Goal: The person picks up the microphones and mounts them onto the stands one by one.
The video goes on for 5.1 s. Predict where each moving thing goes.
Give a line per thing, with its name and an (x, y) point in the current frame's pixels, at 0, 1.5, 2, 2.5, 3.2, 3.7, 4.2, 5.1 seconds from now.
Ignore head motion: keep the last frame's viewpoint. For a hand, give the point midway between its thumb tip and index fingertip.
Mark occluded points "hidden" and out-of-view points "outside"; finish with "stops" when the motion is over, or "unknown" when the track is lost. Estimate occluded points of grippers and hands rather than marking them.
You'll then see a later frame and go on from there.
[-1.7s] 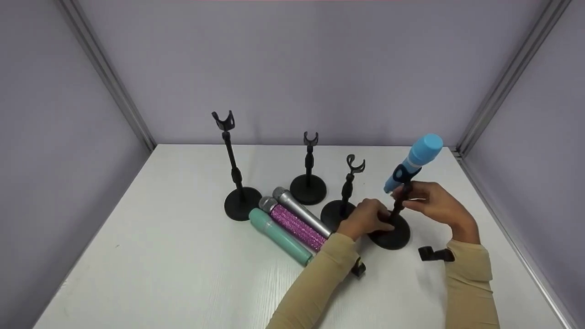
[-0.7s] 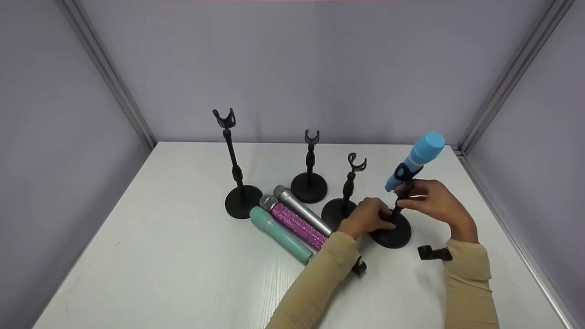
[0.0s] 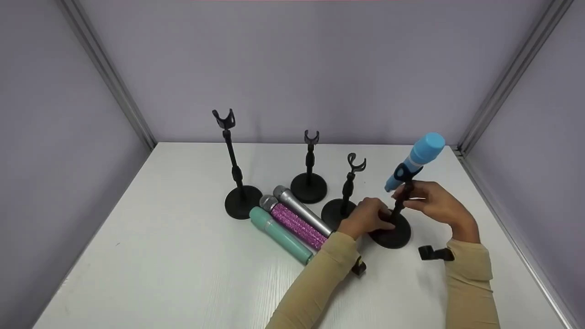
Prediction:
right hand: (398, 200) (399, 199) (397, 200) (398, 200) (400, 199) (401, 199) (400, 200) (396, 228)

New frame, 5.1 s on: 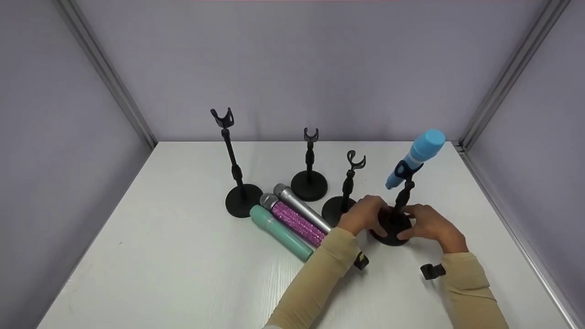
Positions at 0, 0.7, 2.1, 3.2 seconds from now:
black stand with blue microphone: (402, 198) (405, 197) (420, 171) (422, 167)
left hand: (387, 227) (388, 226) (402, 197) (405, 201)
right hand: (397, 225) (397, 227) (412, 197) (411, 199)

